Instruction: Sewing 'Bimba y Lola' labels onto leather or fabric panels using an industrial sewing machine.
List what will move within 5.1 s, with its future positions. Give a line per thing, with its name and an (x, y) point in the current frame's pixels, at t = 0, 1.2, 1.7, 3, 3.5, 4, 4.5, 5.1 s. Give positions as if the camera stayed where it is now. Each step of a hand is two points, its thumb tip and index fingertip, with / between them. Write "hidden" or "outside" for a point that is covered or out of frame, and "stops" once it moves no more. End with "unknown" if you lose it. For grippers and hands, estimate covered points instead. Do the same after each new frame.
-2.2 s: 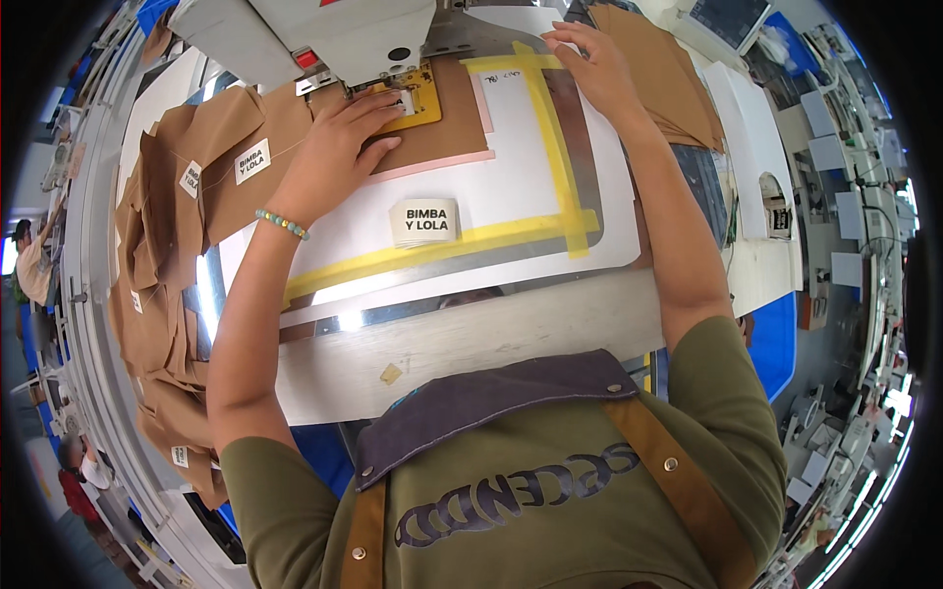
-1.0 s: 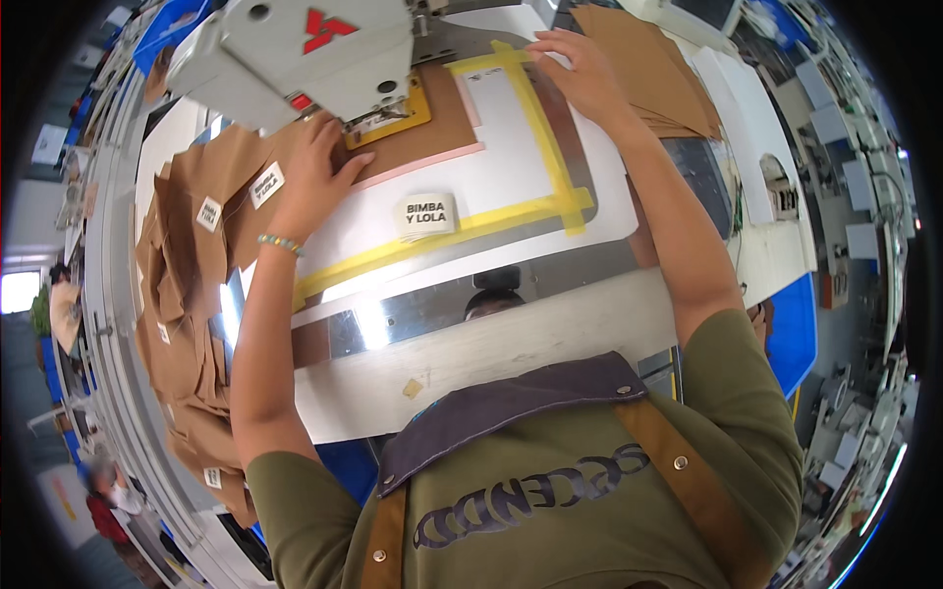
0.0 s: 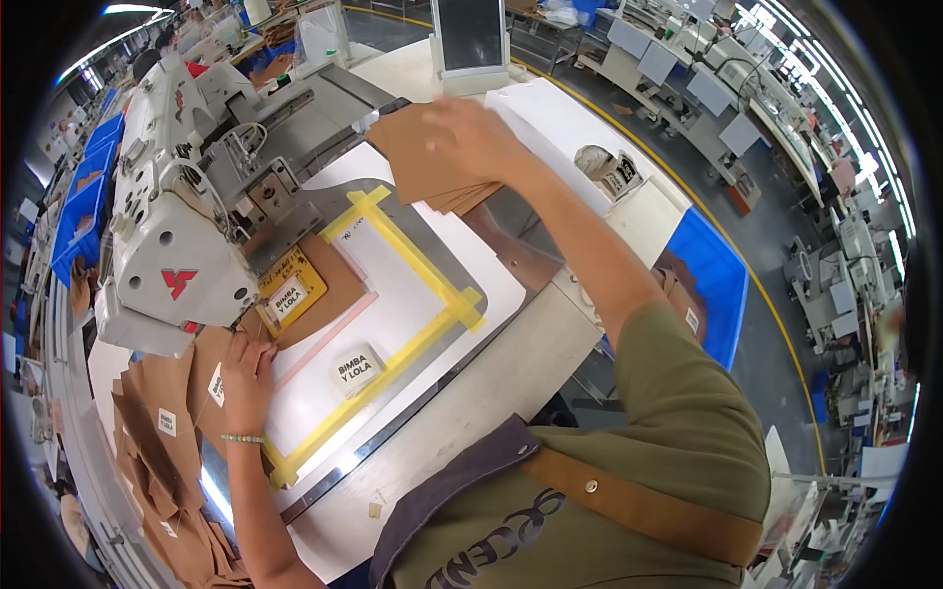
brown panel with label: (299, 299) (203, 425) (204, 422) (195, 401) stops
brown panel: (424, 155) (423, 148) (434, 153) (301, 306) (295, 315) (293, 311) (294, 309) (302, 315)
left hand: (269, 354)/(267, 350) (164, 484)/(155, 476) (176, 456)/(159, 447) (306, 397)/(287, 356) (306, 404)/(280, 364) (302, 402)/(274, 369) (297, 405)/(271, 367) (300, 406)/(278, 371)
right hand: (431, 147)/(430, 121) (438, 204)/(423, 188) (432, 202)/(431, 188) (380, 308)/(355, 281) (389, 331)/(350, 291) (389, 331)/(355, 291) (389, 308)/(355, 277) (396, 320)/(363, 295)

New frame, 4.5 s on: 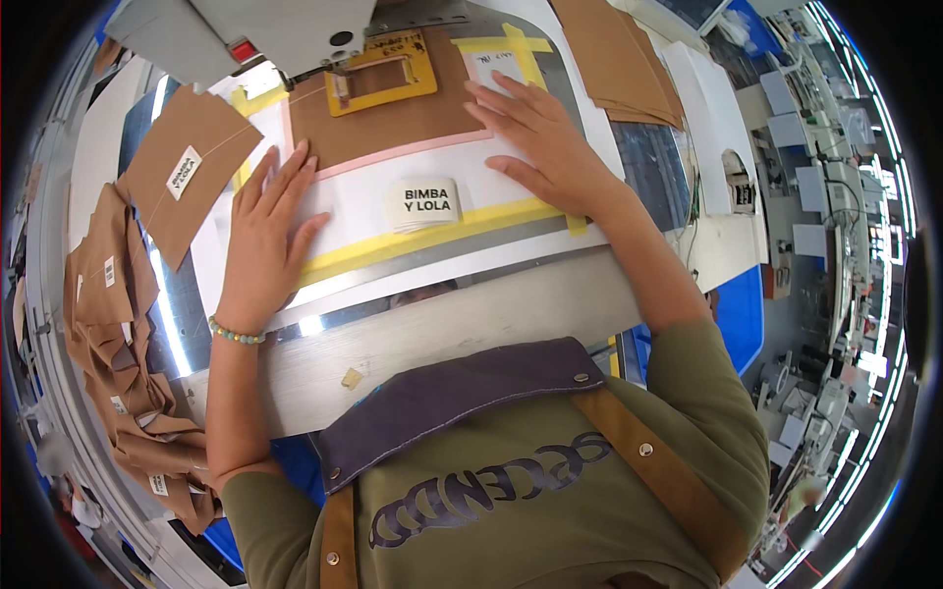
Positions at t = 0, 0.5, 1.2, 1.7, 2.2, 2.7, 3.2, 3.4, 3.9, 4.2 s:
white Bimba y Lola label: (424, 202) (424, 202) (424, 202) (436, 202) (409, 197) (420, 181) (397, 97) (380, 88) stops
white Bimba y Lola label: hidden hidden hidden hidden hidden (381, 197) (399, 181) stops
left hand: (316, 216)/(309, 157) (318, 218)/(314, 166) (346, 216)/(329, 165) (352, 207)/(335, 159) (324, 215)/(313, 164) (323, 218)/(320, 162) (360, 208)/(372, 146) (366, 172)/(374, 112) (370, 162)/(372, 107) (373, 157)/(371, 107)
right hand: (494, 159)/(474, 106) (491, 175)/(467, 130) (463, 227)/(440, 188) (477, 214)/(451, 182) (446, 212)/(430, 174) (436, 201)/(422, 173) (403, 115)/(403, 92) (389, 101)/(385, 80) (416, 127)/(418, 89) (404, 128)/(403, 97)

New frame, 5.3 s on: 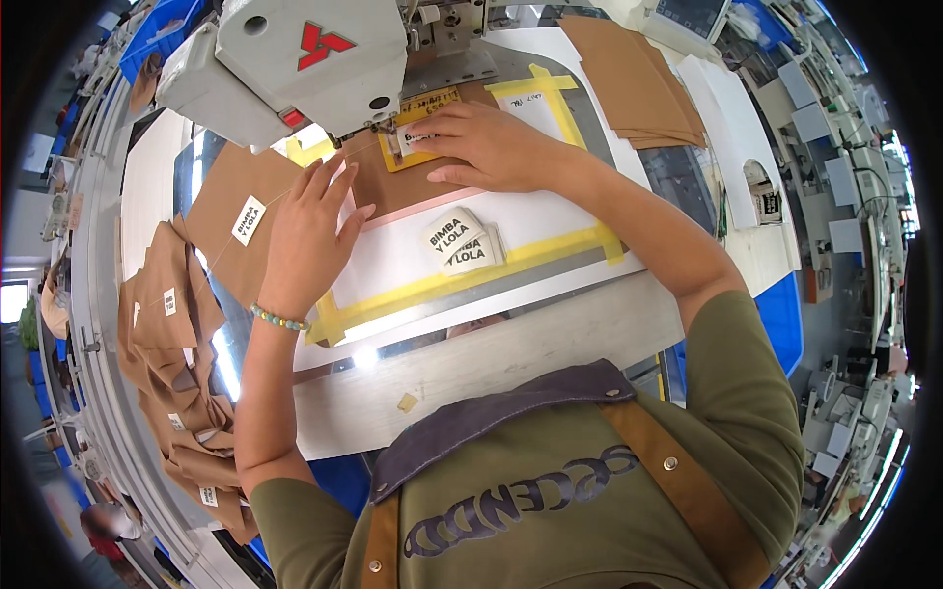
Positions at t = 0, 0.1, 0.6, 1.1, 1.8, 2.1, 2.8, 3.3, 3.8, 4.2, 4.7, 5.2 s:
brown panel: (423, 153) (419, 153) (413, 136) (421, 130) (386, 154) (398, 157) (391, 149) (386, 145) (386, 145) (416, 147) (246, 203) (253, 203)
brown panel: (631, 82) (631, 82) (631, 82) (631, 82) (631, 82) (631, 82) (631, 82) (631, 82) (631, 82) (632, 75) (622, 70) (459, 124)
white Bimba y Lola label: (414, 138) (410, 140) (403, 122) (414, 121) (378, 142) (385, 145) (379, 134) (371, 134) (371, 134) (405, 140) (246, 203) (253, 203)
left hand: (363, 207)/(349, 168) (359, 205)/(346, 168) (347, 187)/(341, 151) (367, 191)/(364, 149) (376, 187)/(377, 156) (384, 185)/(387, 156) (375, 173)/(385, 143) (331, 192)/(322, 153) (322, 187)/(326, 168) (339, 201)/(356, 183) (203, 266)/(205, 241) (342, 244)/(354, 206)
right hand: (432, 179)/(417, 151) (431, 179)/(416, 151) (421, 156)/(409, 132) (500, 118)/(486, 89) (531, 68)/(527, 57) (533, 74)/(528, 65) (527, 82)/(522, 74) (533, 79)/(527, 70) (643, 103)/(642, 89) (608, 117)/(615, 119) (608, 77)/(605, 73) (390, 202)/(385, 194)

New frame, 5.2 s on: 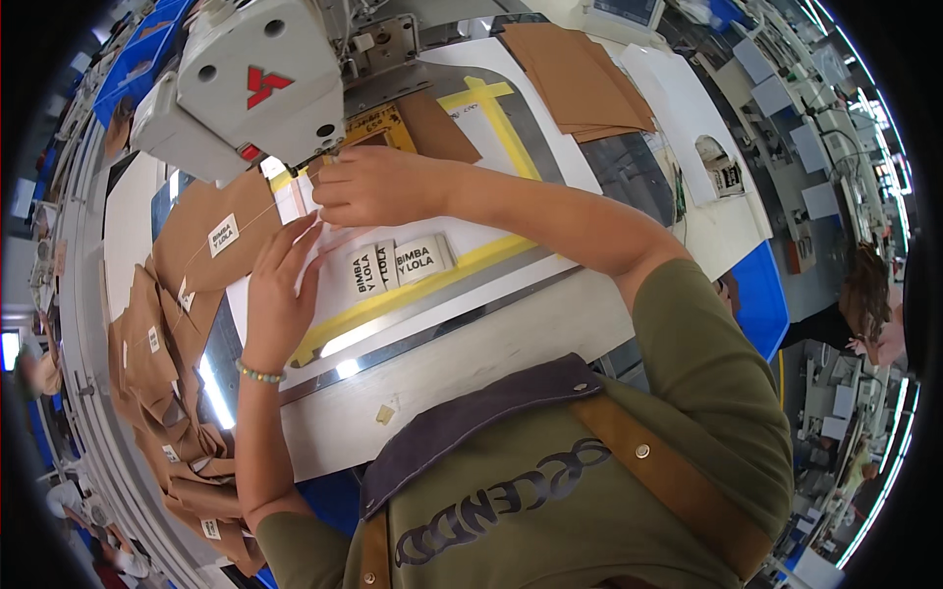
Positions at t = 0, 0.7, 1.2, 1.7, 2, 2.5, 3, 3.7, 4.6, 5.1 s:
brown panel: (405, 140) (379, 175) (372, 176) (370, 176) (371, 174) (369, 171) (369, 177) stops
white Bimba y Lola label: (362, 271) (362, 271) (362, 271) (362, 271) (362, 271) (362, 271) (362, 271) (345, 197) (363, 158) (361, 163)
left hand: (307, 265)/(314, 228) (323, 268)/(324, 216) (318, 266)/(311, 217) (324, 268)/(319, 215) (322, 273)/(324, 224) (320, 273)/(329, 227) (327, 270)/(328, 231) (334, 276)/(310, 225) (357, 215)/(355, 169) (321, 223)/(318, 182)
right hand: (347, 221)/(342, 213) (471, 201)/(448, 161) (484, 207)/(449, 170) (473, 215)/(446, 174) (483, 210)/(450, 175) unknown

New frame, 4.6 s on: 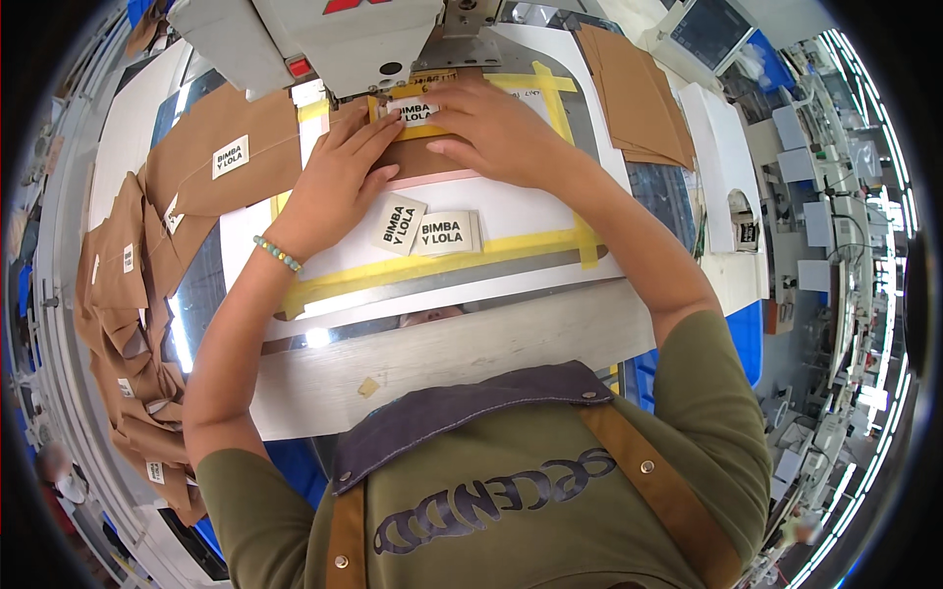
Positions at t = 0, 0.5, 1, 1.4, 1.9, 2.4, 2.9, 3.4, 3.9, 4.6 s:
brown panel: (420, 130) (420, 137) (420, 130) (420, 101) (428, 107) (392, 131) (389, 134) (389, 127) (386, 118) (402, 115)
white Bimba y Lola label: (414, 112) (409, 117) (408, 117) (406, 89) (412, 91) (381, 114) (377, 117) (377, 112) (369, 103) (379, 107)
left hand: (385, 171)/(397, 121) (344, 170)/(353, 124) (350, 170)/(356, 124) (351, 166)/(354, 123) (351, 159)/(356, 112) (363, 161)/(373, 126) (365, 158)/(380, 126) (367, 151)/(383, 119) (341, 148)/(330, 104) (320, 144)/(319, 136)
right hand: (436, 149)/(432, 117) (420, 158)/(409, 127) (420, 158)/(408, 130) (414, 133)/(406, 108) (521, 73)/(517, 62) (538, 67)/(536, 57) (537, 68)/(536, 58) (537, 69)/(534, 60) (515, 82)/(511, 72) (660, 116)/(656, 99)

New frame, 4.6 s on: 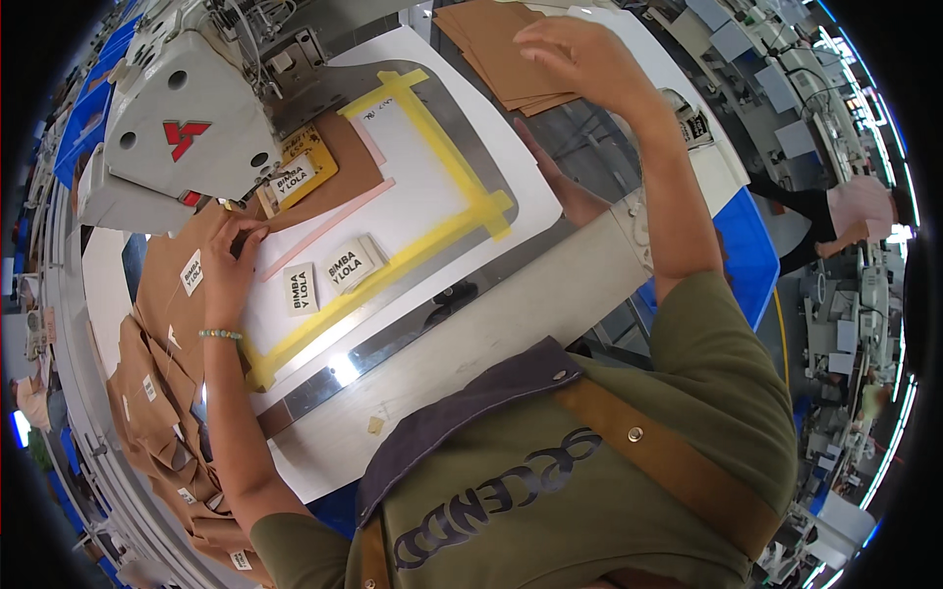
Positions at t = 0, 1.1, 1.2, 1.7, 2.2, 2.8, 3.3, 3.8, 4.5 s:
brown panel: (309, 177) (198, 261) stops
brown panel: (494, 53) (417, 99) (399, 105) (322, 174) (324, 181) (321, 188) stops
white Bimba y Lola label: (292, 178) (198, 260) stops
white Bimba y Lola label: (299, 289) (299, 289) (299, 289) (299, 289) (299, 289) (299, 289) (299, 289) (321, 294) (303, 180)
left hand: (258, 233)/(254, 226) (228, 306)/(217, 266) (247, 299)/(238, 256) (310, 290)/(307, 239) (290, 302)/(281, 256) (296, 301)/(275, 249) (304, 307)/(290, 260) (295, 298)/(282, 259) (329, 252)/(315, 199)
right hand: (531, 57)/(521, 43) (388, 178)/(380, 178) (374, 195)/(366, 195) (401, 162)/(392, 143) (430, 191)/(396, 151) (435, 207)/(400, 172) (435, 211)/(403, 181) (358, 277)/(345, 279) (340, 190)/(337, 172)

